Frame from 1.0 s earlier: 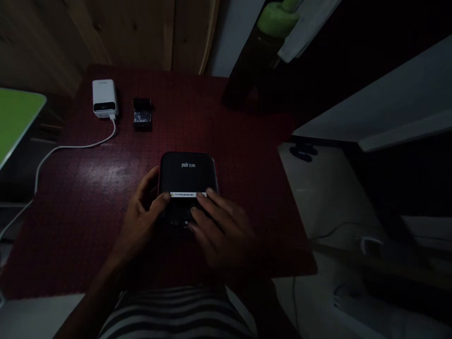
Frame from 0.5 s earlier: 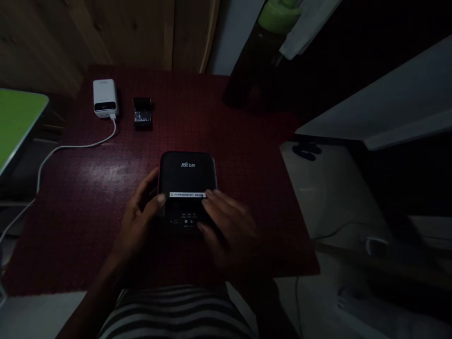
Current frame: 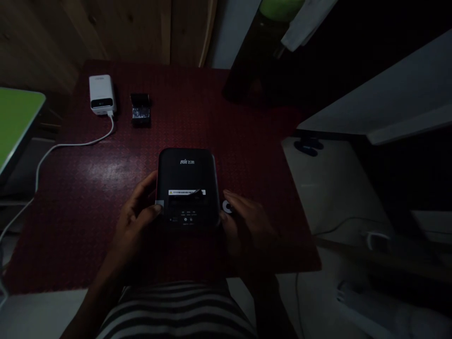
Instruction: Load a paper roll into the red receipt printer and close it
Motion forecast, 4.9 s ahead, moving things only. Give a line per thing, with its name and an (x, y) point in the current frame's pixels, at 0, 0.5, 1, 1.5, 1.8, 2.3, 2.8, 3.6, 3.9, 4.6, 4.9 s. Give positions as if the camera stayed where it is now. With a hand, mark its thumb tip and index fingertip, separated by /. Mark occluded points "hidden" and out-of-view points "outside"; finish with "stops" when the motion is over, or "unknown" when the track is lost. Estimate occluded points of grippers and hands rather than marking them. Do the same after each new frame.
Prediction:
thin black-wrapped paper roll: hidden hidden hidden hidden (193, 180) (233, 169) stops
thicker black-wrapped paper roll: (226, 207) (226, 207) (226, 207) (226, 207) (226, 207) (226, 207) (226, 207) (184, 183) (184, 181) (183, 187) hidden
left hand: (161, 200)/(157, 174) (165, 198)/(159, 172) (173, 214)/(157, 175) (177, 218)/(158, 176) (176, 217)/(157, 176) (174, 214)/(156, 175) (175, 216)/(156, 174) (177, 218)/(155, 176) (178, 218)/(155, 176) (143, 168)/(141, 139) (159, 142)/(168, 151)
right hand: (222, 210)/(219, 195) (224, 206)/(218, 193) (190, 177)/(179, 178) (185, 179)/(174, 176) (196, 185)/(186, 177) (228, 170)/(235, 162) (235, 208)/(232, 193) (188, 182)/(180, 183) (189, 180)/(178, 183) (194, 190)/(183, 198) (206, 208)/(189, 207)

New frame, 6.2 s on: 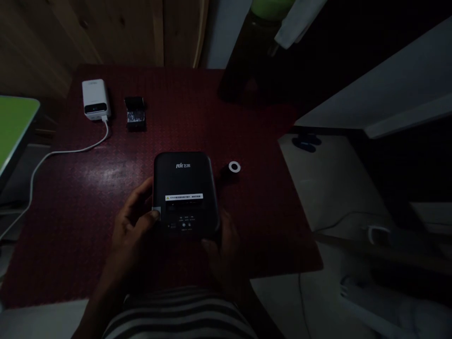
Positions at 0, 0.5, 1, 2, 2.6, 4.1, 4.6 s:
thin black-wrapped paper roll: (231, 171) (231, 171) (231, 171) (231, 171) (231, 171) (178, 184) (176, 187)
thicker black-wrapped paper roll: hidden (184, 194) (184, 194) (269, 211) (224, 219) stops
left hand: (158, 205)/(154, 179) (159, 203)/(151, 178) (167, 217)/(152, 179) (167, 217)/(152, 180) (165, 216)/(150, 181) (168, 218)/(152, 181) (168, 218)/(153, 181)
right hand: (204, 234)/(210, 204) (202, 231)/(208, 204) (205, 193)/(192, 187) (256, 217)/(258, 201) (234, 230)/(232, 202) (184, 186)/(175, 187) (185, 189)/(160, 189)

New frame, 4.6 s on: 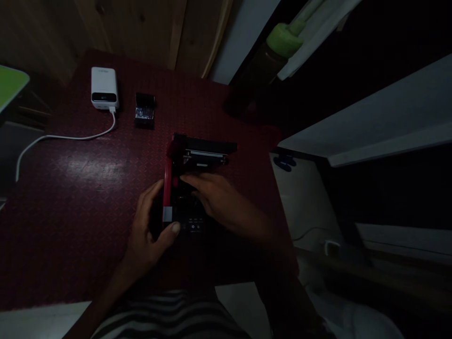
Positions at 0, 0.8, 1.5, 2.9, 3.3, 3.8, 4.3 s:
red and black receipt printer: (195, 186) (202, 196) (196, 195) (197, 193) (196, 189) stops
left hand: (177, 219)/(164, 180) (181, 151)/(179, 159) (178, 193)/(166, 170) (173, 203)/(165, 180) (170, 212)/(161, 179) (182, 229)/(162, 182) (183, 228)/(162, 181)
right hand: (194, 191)/(170, 188) (204, 214)/(193, 214) (201, 225)/(193, 213) (236, 202)/(231, 198) (242, 200)/(237, 192) (190, 184)/(177, 178) (189, 188)/(181, 183)

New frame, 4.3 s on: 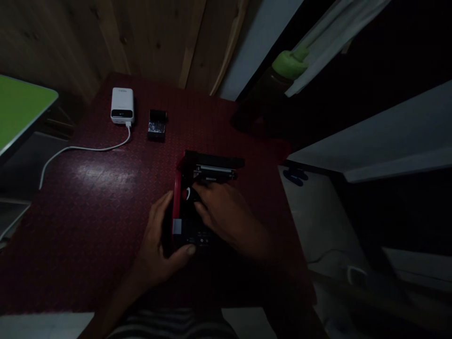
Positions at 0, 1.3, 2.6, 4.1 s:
thin black-wrapped paper roll: (194, 195) (242, 198) stops
left hand: (191, 241)/(172, 193) (189, 238)/(172, 192) (191, 240)/(173, 192) (187, 206)/(176, 181)
right hand: (197, 200)/(189, 195) (237, 243)/(233, 226) unknown

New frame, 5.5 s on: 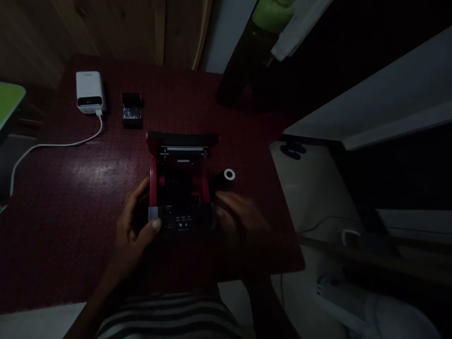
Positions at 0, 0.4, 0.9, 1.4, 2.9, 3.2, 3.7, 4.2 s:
thin black-wrapped paper roll: (226, 179) (226, 179) (226, 179) (226, 179) (173, 183) (175, 184) (173, 189) hidden
thicker black-wrapped paper roll: (179, 191) (176, 182) (192, 193) (224, 215) hidden hidden hidden hidden
left hand: (159, 214)/(149, 179) (165, 221)/(149, 180) (165, 220)/(149, 180) (164, 217)/(149, 180) (164, 220)/(147, 181) (165, 220)/(147, 180) (141, 172)/(140, 147) (159, 181)/(151, 164)
right hand: (214, 210)/(206, 197) (177, 182)/(168, 183) (193, 197)/(184, 189) (224, 220)/(220, 207) (184, 183)/(172, 186) (180, 183)/(164, 185) (183, 206)/(169, 211) (192, 218)/(177, 218)

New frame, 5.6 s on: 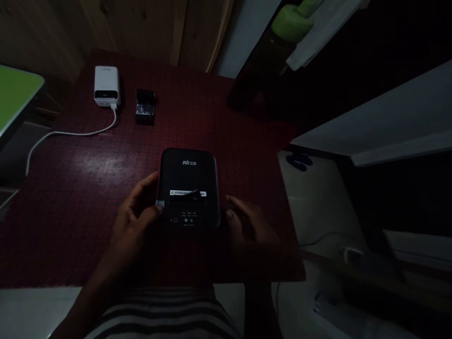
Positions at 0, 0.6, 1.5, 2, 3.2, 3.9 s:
thin black-wrapped paper roll: hidden (184, 185) (198, 183) (240, 169) (232, 170) (232, 170)
thicker black-wrapped paper roll: hidden hidden hidden (229, 217) (229, 200) (185, 180)
left hand: (164, 200)/(159, 174) (167, 208)/(158, 174) stops
right hand: (230, 208)/(224, 197) (200, 185)/(184, 179) (200, 190)/(194, 178) (234, 169)/(241, 163) (230, 207)/(212, 186) (186, 180)/(176, 182)

